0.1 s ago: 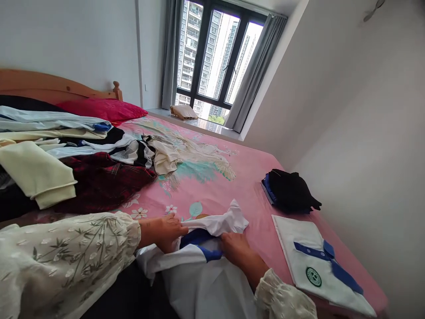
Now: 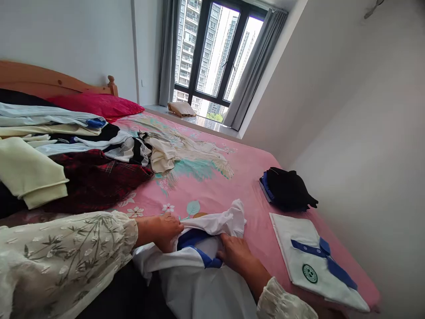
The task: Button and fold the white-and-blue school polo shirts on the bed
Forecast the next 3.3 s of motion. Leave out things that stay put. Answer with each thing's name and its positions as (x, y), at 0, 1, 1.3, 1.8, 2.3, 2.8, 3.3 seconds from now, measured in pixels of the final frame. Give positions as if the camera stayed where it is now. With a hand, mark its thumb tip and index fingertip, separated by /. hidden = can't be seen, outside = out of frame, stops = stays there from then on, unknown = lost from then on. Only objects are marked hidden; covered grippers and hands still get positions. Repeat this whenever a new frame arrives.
white-and-blue school polo shirt: (203, 270) (198, 265) (205, 268) (201, 266) (197, 263) (199, 272) (196, 280)
left hand: (173, 248)/(177, 237) (201, 242)/(199, 232) (208, 210)/(208, 215) (203, 235)/(197, 231) (213, 199)/(213, 205) (208, 188)/(205, 193) (212, 197)/(205, 203)
right hand: (222, 248)/(222, 241) (212, 220)/(209, 222) (225, 199)/(224, 202) (216, 234)/(208, 226) (221, 221)/(229, 213) (232, 217)/(231, 209) (221, 214)/(223, 222)

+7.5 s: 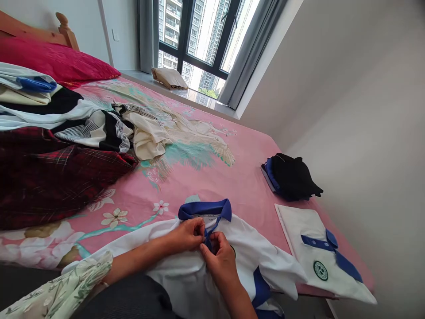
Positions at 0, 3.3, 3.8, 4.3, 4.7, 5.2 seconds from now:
white-and-blue school polo shirt: (203, 279) (208, 291) (205, 274) (200, 273) (200, 277) (202, 280)
left hand: (204, 240)/(201, 234) (190, 222)/(191, 226) (194, 219)/(198, 218) (196, 223)/(192, 220) (196, 224)/(191, 221) (194, 226)/(191, 221)

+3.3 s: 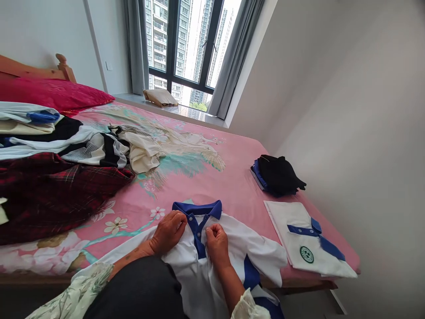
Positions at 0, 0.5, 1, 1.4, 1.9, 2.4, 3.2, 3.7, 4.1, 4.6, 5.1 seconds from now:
white-and-blue school polo shirt: (203, 279) (201, 267) (196, 267) (196, 270) (198, 272) (199, 274) (199, 277) (198, 277) (197, 278) (201, 276) (203, 273)
left hand: (184, 222)/(186, 225) (188, 220)/(192, 218) (191, 224)/(187, 221) (190, 224)/(186, 222) (189, 227)/(186, 222) (184, 227)/(185, 227) (185, 227)/(187, 223) (186, 228)/(187, 224) (183, 228)/(186, 222) (187, 224)/(186, 220) (180, 218)/(180, 213)

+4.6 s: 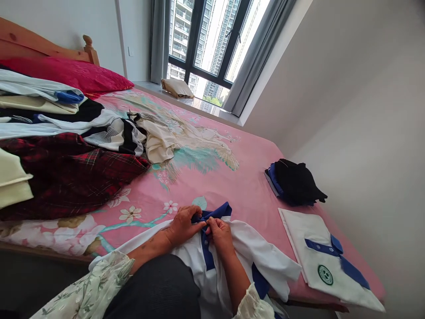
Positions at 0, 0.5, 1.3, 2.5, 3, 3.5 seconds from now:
white-and-blue school polo shirt: (212, 279) (214, 276) (219, 289) (224, 316) (202, 269) (210, 273)
left hand: (200, 222)/(200, 218) (193, 214)/(193, 209) (217, 232)/(208, 222) (193, 225)/(184, 225) unknown
right hand: (209, 218)/(207, 225) (258, 233)/(255, 233) (251, 223)/(248, 225) (282, 218)/(274, 221) (263, 240)/(259, 233) (252, 225)/(248, 223)

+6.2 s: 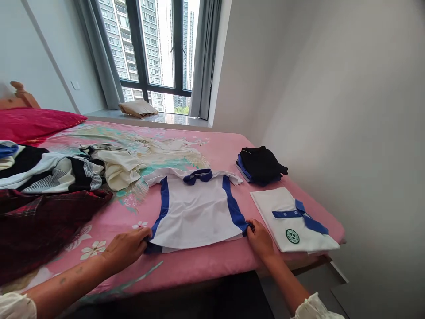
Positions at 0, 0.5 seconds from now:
white-and-blue school polo shirt: (197, 210) (199, 223)
left hand: (141, 243)/(148, 242) (121, 264)/(127, 259)
right hand: (249, 227)/(245, 222) (263, 239)/(264, 237)

